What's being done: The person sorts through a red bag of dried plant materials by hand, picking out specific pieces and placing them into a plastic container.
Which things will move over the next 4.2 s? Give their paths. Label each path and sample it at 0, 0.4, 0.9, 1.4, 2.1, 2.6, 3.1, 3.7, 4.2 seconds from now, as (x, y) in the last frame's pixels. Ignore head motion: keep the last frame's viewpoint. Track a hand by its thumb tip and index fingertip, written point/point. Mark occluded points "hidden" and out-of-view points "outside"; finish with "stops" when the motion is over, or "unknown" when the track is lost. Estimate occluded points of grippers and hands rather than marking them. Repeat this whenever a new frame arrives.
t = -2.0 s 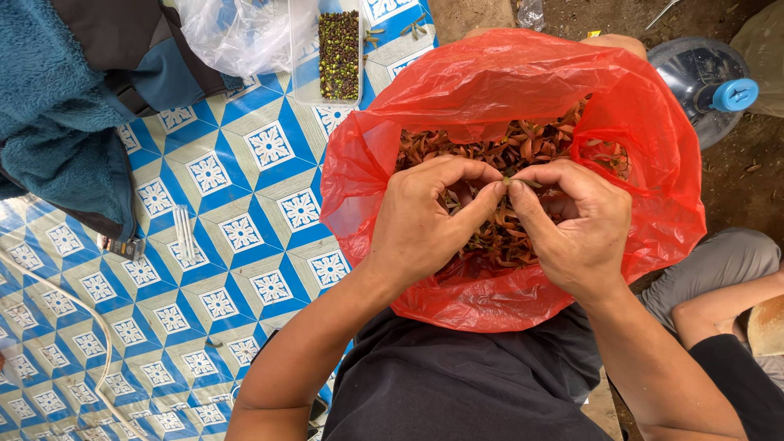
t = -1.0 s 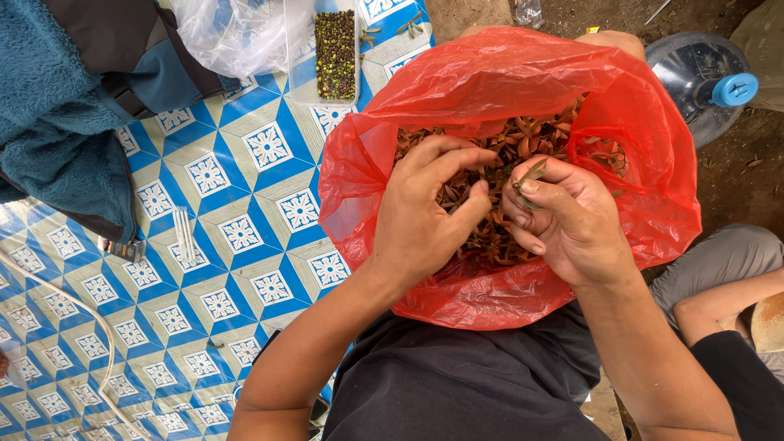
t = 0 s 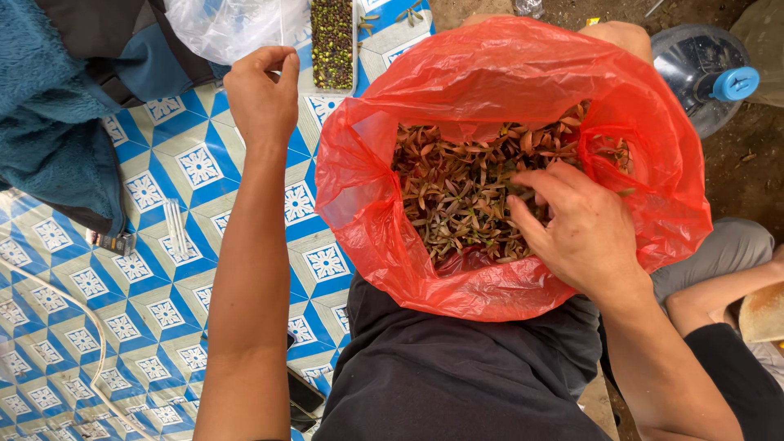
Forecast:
small green winged seed pod: hidden hidden hidden (510, 232) (512, 209) (512, 213) (516, 200) (519, 204) (514, 208)
left hand: (292, 50)/(288, 47) (318, 93)/(314, 81) (439, 180)/(447, 167) (498, 235)/(500, 219) (504, 220)/(495, 209) (496, 215)/(496, 195) (507, 200)/(508, 190) (504, 196)/(508, 166) (507, 211)/(504, 203)
right hand: (511, 201)/(518, 190) (481, 250)/(486, 238) (494, 254)/(488, 239) (540, 239)/(524, 228) (520, 213)/(523, 203) (523, 221)/(521, 217) (514, 214)/(513, 207) (525, 214)/(521, 207) (516, 216)/(517, 206)

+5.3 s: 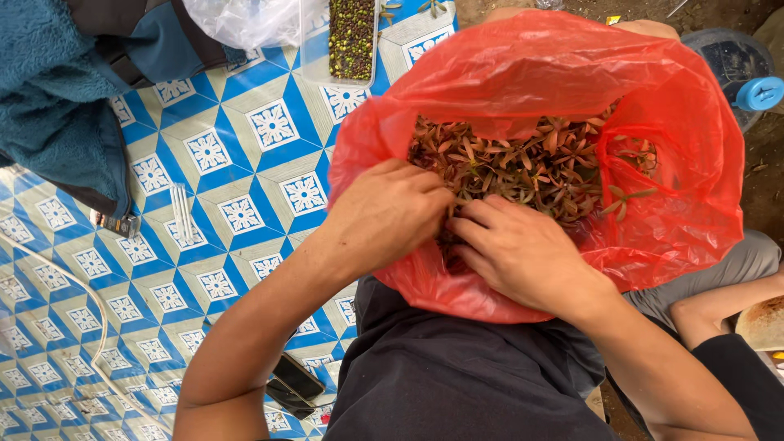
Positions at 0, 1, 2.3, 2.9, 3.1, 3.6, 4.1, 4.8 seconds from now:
small green winged seed pod: hidden hidden (495, 203) (506, 194) (514, 194) (521, 198) (518, 198) (522, 186)
left hand: (439, 221)/(448, 205) (401, 204)/(403, 199) (487, 205)/(488, 189) (489, 190)/(498, 182) (502, 195)/(505, 182) (513, 196)/(507, 185) (510, 194)/(507, 190) (508, 186)/(504, 186)
right hand: (463, 246)/(457, 222) (454, 238)/(458, 216) (503, 205)/(500, 203) (518, 201)/(520, 200) (523, 199)/(526, 201) (526, 199)/(529, 201) (523, 198)/(526, 204) (522, 196)/(538, 184)

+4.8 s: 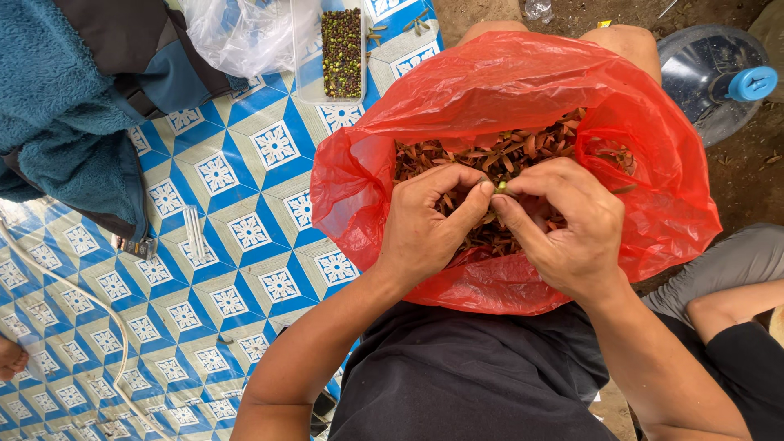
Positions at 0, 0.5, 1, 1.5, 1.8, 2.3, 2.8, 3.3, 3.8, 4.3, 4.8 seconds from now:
small green winged seed pod: (500, 187) (504, 188) (494, 185) (501, 193) (523, 178) (499, 198) (494, 199) (495, 202) hidden hidden hidden
left hand: (487, 189)/(484, 189) (493, 193)/(491, 194) (489, 182)/(487, 189) (494, 193)/(491, 191) (491, 213)/(481, 204) (494, 210)/(490, 192) (482, 212)/(477, 201) (468, 226)/(475, 190) (323, 84)/(319, 76) (298, 62)/(299, 56) (440, 249)/(460, 216)
right hand: (500, 198)/(515, 184) (514, 190)/(509, 187) (524, 170)/(530, 170) (512, 197)/(510, 190) (536, 179)/(531, 173) (512, 200)/(509, 195) (511, 203)/(504, 199) (517, 201)/(512, 196) (515, 195)/(507, 187) (499, 248)/(503, 206) (499, 212)/(491, 134)

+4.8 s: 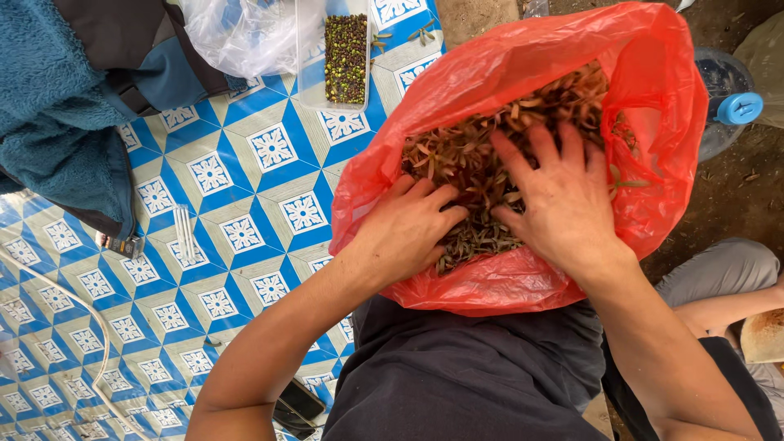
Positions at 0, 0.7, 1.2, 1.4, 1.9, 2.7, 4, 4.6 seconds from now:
left hand: (441, 250)/(461, 218) (474, 225)/(477, 219) (490, 212)/(500, 190) (500, 223)/(510, 203) (543, 226)/(521, 212) (526, 219)/(527, 209) (515, 194)/(512, 184) (510, 195)/(517, 198)
right hand: (500, 215)/(495, 138) (545, 180)/(545, 104) (550, 270)/(554, 236) (549, 296)/(550, 263) (545, 286)/(552, 255) (578, 222)/(579, 203) (528, 195)/(529, 193) (541, 195)/(532, 195)

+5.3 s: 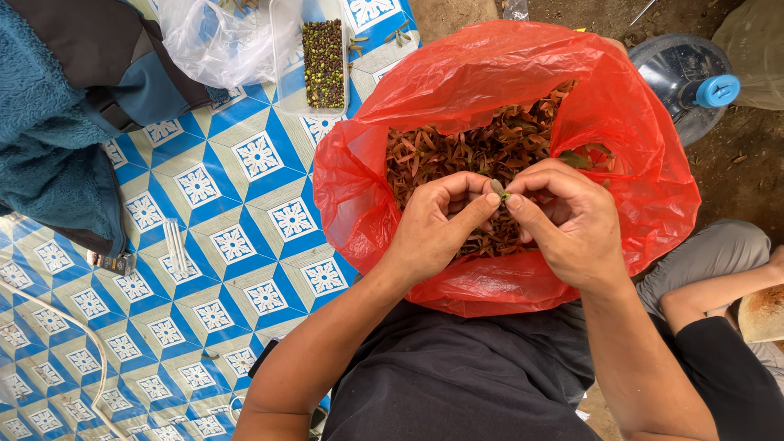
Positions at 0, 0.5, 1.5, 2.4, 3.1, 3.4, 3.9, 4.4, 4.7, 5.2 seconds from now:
red plastic bag of dried plants: (506, 167) (506, 167) (506, 167) (493, 170) (492, 210) (497, 199) (477, 196) (488, 194) stops
left hand: (494, 199)/(500, 197) (487, 213)/(476, 202) (306, 82)/(288, 70) (389, 239)/(355, 193) (380, 220)/(333, 146) (384, 218)/(334, 131) (357, 194)/(348, 147) (420, 201)/(419, 177) (451, 212)/(453, 190) (437, 205)/(460, 167)
right hand: (511, 200)/(511, 193) (513, 200)/(511, 194) (490, 237)/(490, 213) (438, 194)/(410, 126) (500, 324)/(469, 289) (457, 282)/(426, 242) (405, 176)/(381, 137) (473, 205)/(456, 176) (483, 209)/(463, 185) (488, 205)/(488, 163)

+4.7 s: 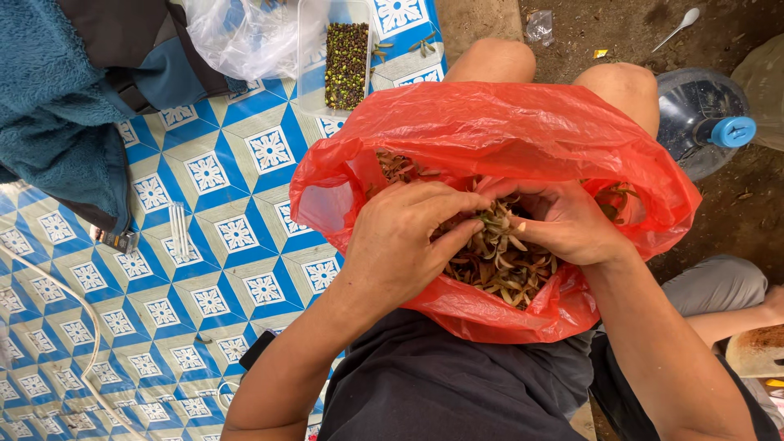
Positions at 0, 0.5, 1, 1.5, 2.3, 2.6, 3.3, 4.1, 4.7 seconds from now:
left hand: (475, 227)/(480, 204) (464, 219)/(494, 184) (493, 241)/(528, 219) (488, 239)/(518, 219) (493, 224)/(485, 207) (492, 227)/(486, 217) (495, 217)/(490, 212) (493, 216)/(488, 205) (498, 241)/(492, 226)
right hand: (505, 225)/(485, 197) (513, 223)/(517, 181) (509, 224)/(504, 220) (510, 228)/(504, 222) (505, 225)/(508, 219) (507, 227)/(506, 229) (529, 218)/(546, 204) (520, 232)/(514, 229) (524, 226)/(519, 225)

